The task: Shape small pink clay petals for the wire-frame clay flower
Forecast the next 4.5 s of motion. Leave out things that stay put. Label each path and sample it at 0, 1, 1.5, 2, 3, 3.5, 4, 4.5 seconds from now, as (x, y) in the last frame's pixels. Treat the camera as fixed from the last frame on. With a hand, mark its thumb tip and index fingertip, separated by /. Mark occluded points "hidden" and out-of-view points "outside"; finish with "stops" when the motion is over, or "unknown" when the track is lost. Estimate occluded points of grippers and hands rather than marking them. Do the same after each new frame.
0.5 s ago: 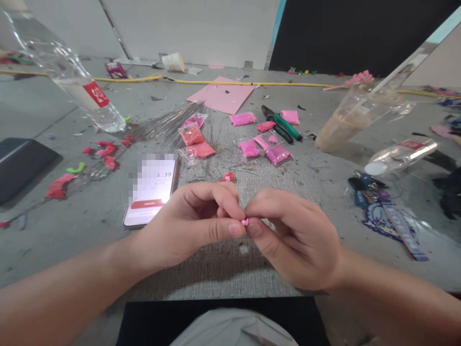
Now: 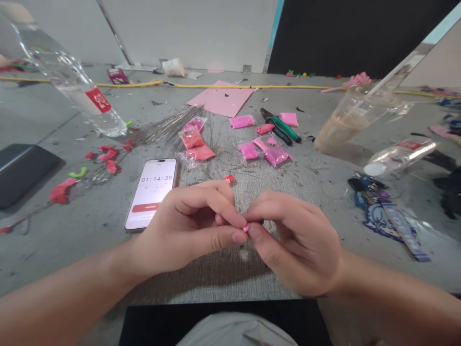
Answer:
small lump of pink clay: hidden hidden hidden hidden (235, 188) (235, 196) (232, 208) hidden
right hand: (251, 232)/(244, 236) (245, 240)/(249, 245) (254, 240)/(252, 242) (249, 199)/(251, 212) (245, 196)/(240, 198) (246, 201)/(245, 206) (251, 182)/(250, 190) (242, 189)/(241, 195)

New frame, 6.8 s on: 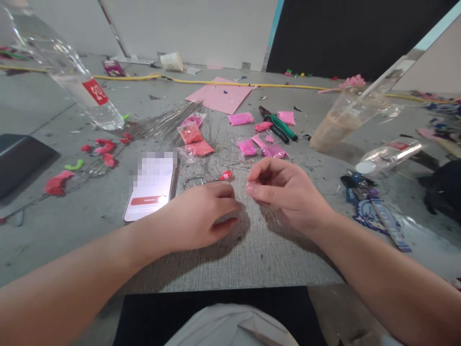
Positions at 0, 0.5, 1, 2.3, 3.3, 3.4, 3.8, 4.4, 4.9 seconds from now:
small pink clay flower bud: (238, 218) (241, 215) (239, 189) (246, 215) (244, 212) (244, 214) (245, 220) (245, 212) (234, 214)
left hand: (235, 219)/(239, 217) (237, 214)/(239, 220) (238, 192)/(241, 192) (246, 223)/(245, 222) (246, 216)/(250, 218) (245, 216)/(251, 218) (245, 223)/(257, 225) (242, 214)/(251, 218) (230, 208)/(236, 212)
right hand: (245, 190)/(252, 182) (247, 189)/(253, 184) (249, 206)/(248, 213) (248, 225)/(254, 235) (245, 220)/(258, 229) (244, 220)/(259, 229) (240, 230)/(255, 235) (266, 180)/(271, 199) (256, 173)/(262, 192)

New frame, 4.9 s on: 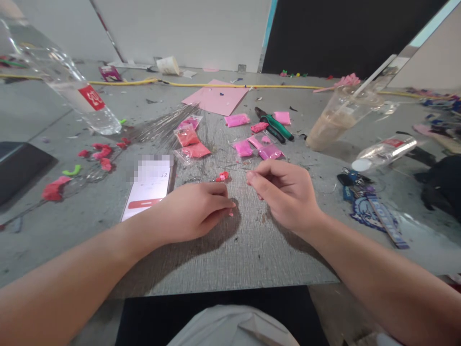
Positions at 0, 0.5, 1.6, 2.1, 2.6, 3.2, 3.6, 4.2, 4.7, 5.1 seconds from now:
small lump of pink clay: hidden (220, 199) hidden (230, 187) (231, 191) hidden hidden hidden hidden hidden
left hand: (227, 210)/(233, 213) (222, 201)/(221, 203) (232, 201)/(232, 200) (235, 191)/(233, 188) (237, 195)/(236, 197) (235, 194)/(231, 200) stops
right hand: (249, 174)/(256, 192) (243, 180)/(249, 194) (246, 184)/(254, 198) (233, 191)/(229, 194) (240, 192)/(240, 199) (234, 189)/(237, 197) (229, 195)/(237, 197) (230, 196)/(240, 190) (231, 187)/(233, 191) (232, 186)/(232, 189)

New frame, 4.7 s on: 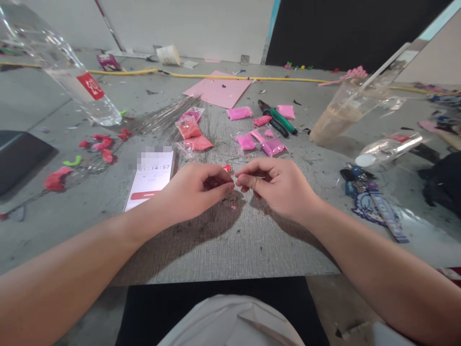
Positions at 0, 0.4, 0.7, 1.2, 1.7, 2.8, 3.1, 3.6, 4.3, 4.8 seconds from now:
small pink clay flower bud: (233, 208) (233, 208) (233, 208) (233, 208) (233, 208) (233, 208) (233, 208) (233, 207) (231, 180) (236, 187)
left hand: (236, 187)/(231, 193) (236, 185)/(231, 192) (235, 186)/(231, 191) (236, 184)/(232, 191) (237, 193)/(235, 201) (237, 198)/(233, 204) (230, 192)/(231, 193) (231, 206)/(236, 209) (231, 181)/(238, 182) (236, 191)/(245, 188)
right hand: (235, 179)/(237, 183) (236, 178)/(235, 181) (235, 185)/(237, 182) (233, 188)/(235, 190) (231, 193)/(232, 195) (239, 202)/(244, 188) (240, 191)/(246, 181) (242, 181)/(248, 182) (254, 187)/(253, 198) (243, 203)/(239, 209)

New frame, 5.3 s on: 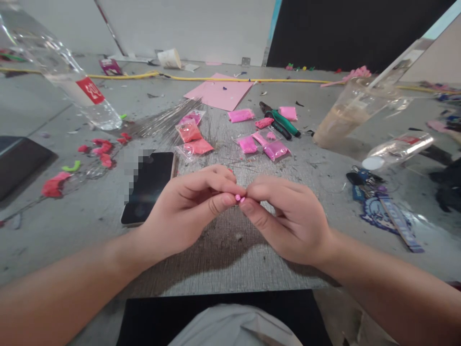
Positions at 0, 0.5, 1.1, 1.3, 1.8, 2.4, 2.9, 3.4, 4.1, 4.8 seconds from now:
small pink clay flower bud: (238, 198) (239, 199) (243, 202) (243, 211) (244, 218) (242, 219) stops
left hand: (237, 200)/(246, 198) (238, 203)/(249, 200) (241, 209)/(265, 200) (242, 216)/(268, 211) (246, 218)/(250, 224) (244, 223)/(257, 228) (238, 215)/(245, 219) (229, 208)/(237, 208) (235, 190)/(230, 190) (238, 194)/(234, 196)
right hand: (242, 205)/(244, 216) (243, 205)/(246, 217) (244, 209)/(257, 226) (243, 217)/(266, 236) (241, 228)/(265, 244) (238, 234)/(258, 241) (263, 171)/(256, 172) (248, 177)/(244, 178) (241, 191)/(238, 196) (253, 179)/(262, 193)

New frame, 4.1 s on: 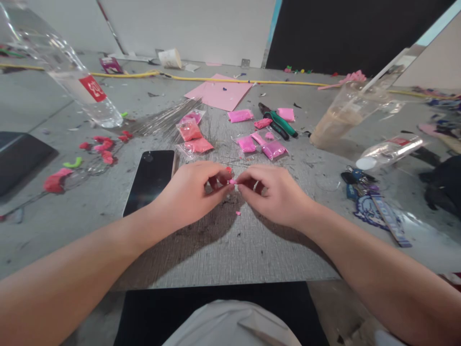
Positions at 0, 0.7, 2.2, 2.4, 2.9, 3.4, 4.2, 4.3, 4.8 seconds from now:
small pink clay flower bud: (238, 213) (238, 213) (238, 213) (238, 213) (238, 213) (238, 213) (241, 189) stops
left hand: (234, 186)/(229, 186) (237, 190)/(233, 193) (238, 195)/(240, 200) (239, 199)/(235, 207) (237, 203)/(237, 210) (235, 214)/(238, 214) (243, 195)/(240, 196) (241, 194)/(238, 194) (241, 198)/(243, 194)
right hand: (240, 188)/(237, 192) (251, 176)/(260, 189) (241, 196)/(231, 196) (239, 200)/(232, 197) (238, 208)/(237, 190) (251, 182)/(251, 176) (267, 156)/(268, 169) (270, 168)/(264, 184) (249, 205)/(245, 217)

